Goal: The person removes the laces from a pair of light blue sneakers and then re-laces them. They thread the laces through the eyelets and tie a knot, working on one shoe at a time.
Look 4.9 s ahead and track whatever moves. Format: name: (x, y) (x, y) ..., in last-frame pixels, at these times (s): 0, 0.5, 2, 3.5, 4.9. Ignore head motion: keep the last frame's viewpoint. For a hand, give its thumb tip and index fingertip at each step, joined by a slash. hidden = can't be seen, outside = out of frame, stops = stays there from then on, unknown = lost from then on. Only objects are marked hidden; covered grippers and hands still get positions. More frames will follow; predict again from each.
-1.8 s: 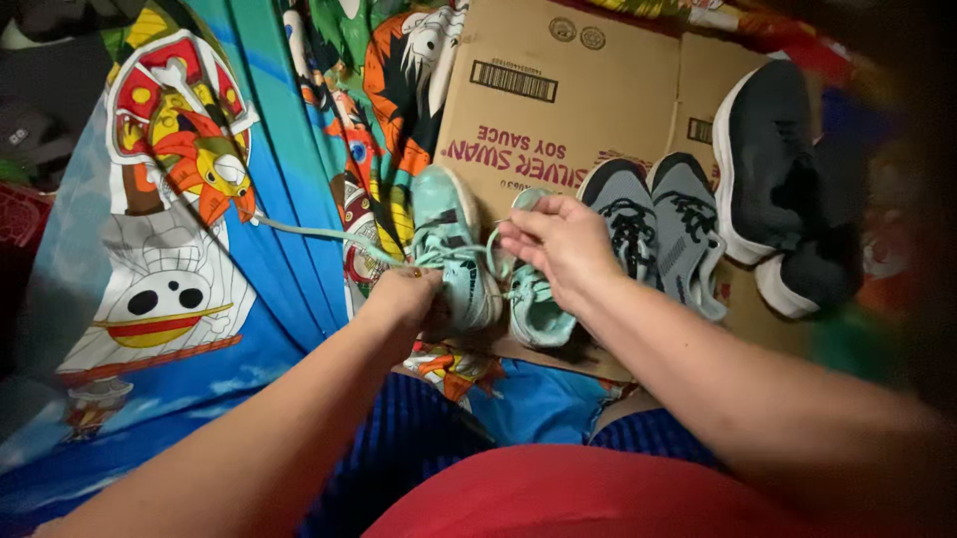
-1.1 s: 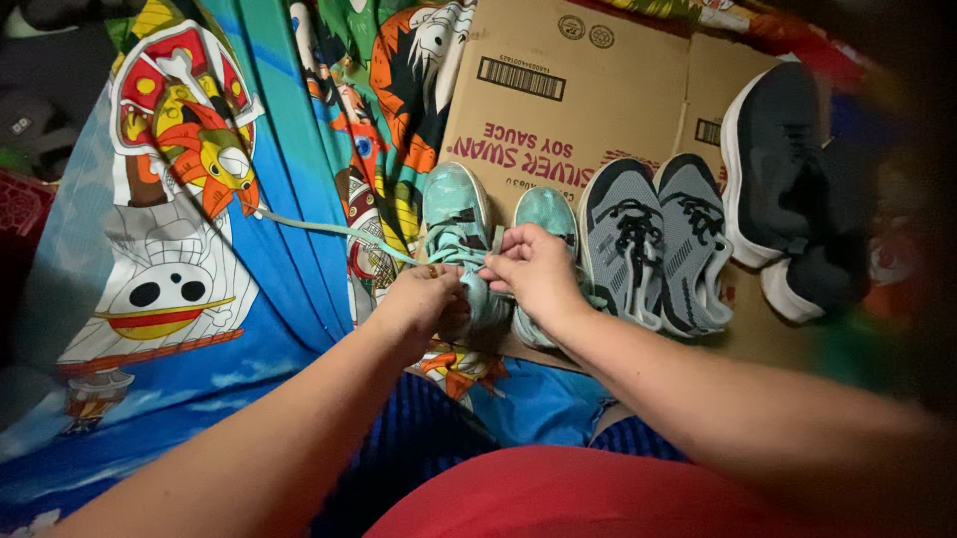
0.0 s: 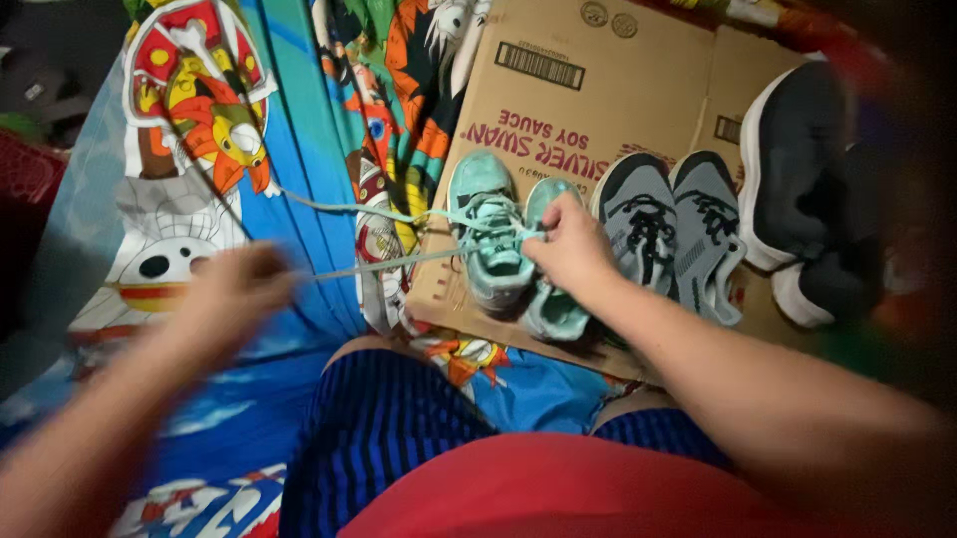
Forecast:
light blue sneaker: (489, 232) (455, 230) (472, 220) stops
light blue shoelace: (471, 236) (443, 242) (468, 230) (484, 230) (468, 226)
left hand: (294, 280)/(294, 287) (377, 283)/(372, 240) (454, 233)/(454, 241) (451, 244)/(435, 243) (500, 273)/(485, 261)
right hand: (526, 243)/(548, 221) (492, 245)/(503, 232) (488, 257)/(477, 252) (699, 222)/(695, 227) (596, 254)/(585, 259)

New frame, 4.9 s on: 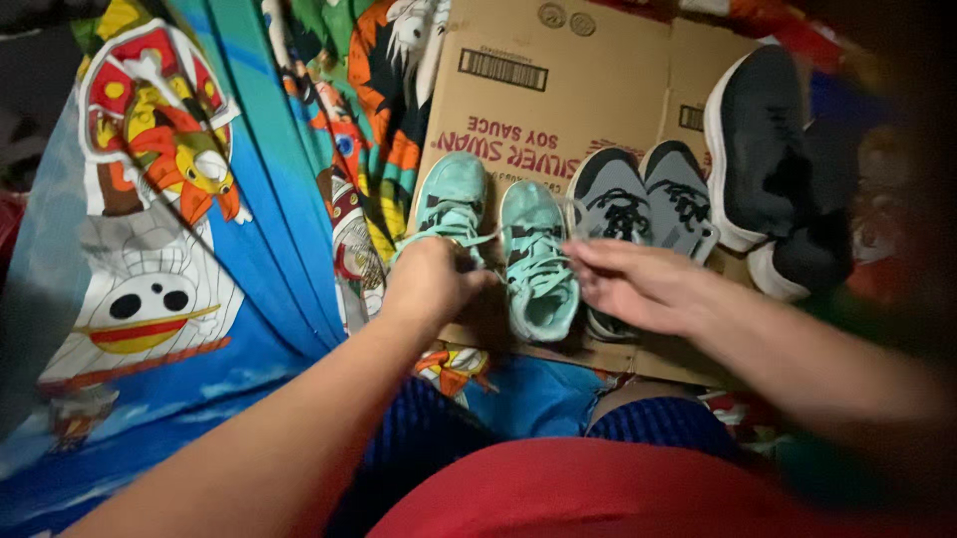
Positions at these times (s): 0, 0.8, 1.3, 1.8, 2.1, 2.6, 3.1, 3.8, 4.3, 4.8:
light blue sneaker: (453, 227) (449, 216) (446, 218) (463, 217) (454, 220) (443, 216) (448, 217) (454, 220) (483, 225) (499, 248)
light blue shoelace: (450, 232) (466, 221) (466, 222) (469, 218) (455, 223) (452, 216) (446, 221) (457, 221) (486, 227) (509, 253)
left hand: (485, 277)/(470, 265) (470, 256)/(468, 260) (473, 252)/(474, 259) (452, 241)/(455, 241) (480, 241)/(462, 220) (461, 242)/(451, 245) (453, 253)/(443, 260) (465, 257)/(465, 254) (436, 225)/(446, 228) (529, 309)/(511, 295)
right hand: (580, 253)/(569, 258) (491, 251)/(490, 251) (493, 250)/(489, 254) (501, 216)/(504, 213) (480, 239)/(469, 229) (474, 253)/(472, 238) (465, 261)/(458, 221) (493, 260)/(486, 255) (551, 251)/(557, 244) (652, 272)/(654, 264)

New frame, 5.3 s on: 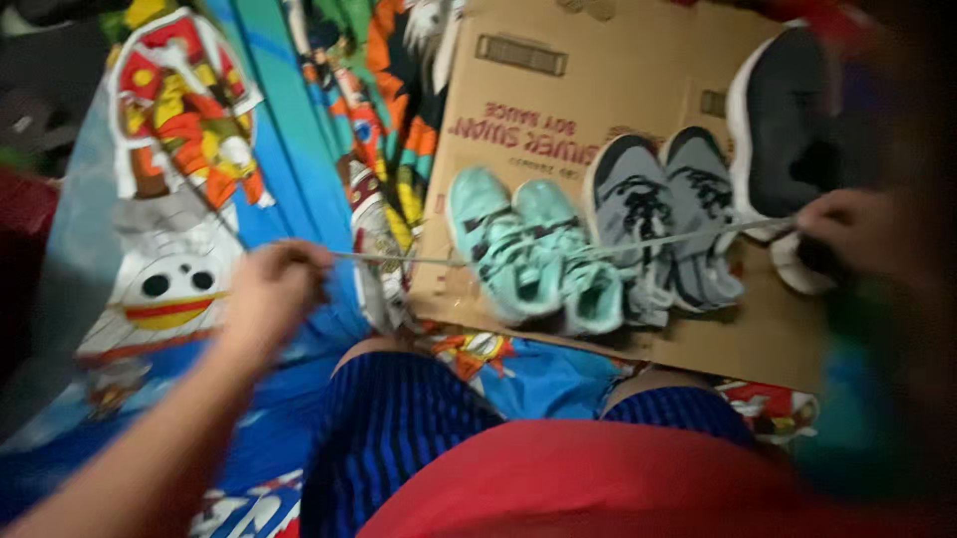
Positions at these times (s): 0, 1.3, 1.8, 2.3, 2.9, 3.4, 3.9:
light blue sneaker: (501, 247) (501, 247) (462, 261) (462, 256) (461, 252) (449, 261) (452, 267)
light blue shoelace: (505, 254) (456, 252) (459, 270) (462, 261) (466, 257) (449, 277) (432, 300)
left hand: (324, 278)/(342, 272) (447, 175)/(440, 165) (453, 310)/(451, 309) (453, 298)/(456, 302) (451, 295)/(458, 301) (364, 328)/(371, 329) (215, 361)/(226, 367)
right hand: (796, 222)/(797, 223) (493, 192)/(475, 184) (477, 288)/(471, 282) (468, 286)/(469, 282) (468, 294)/(473, 290) (463, 329)/(465, 282) (481, 311)/(486, 256)

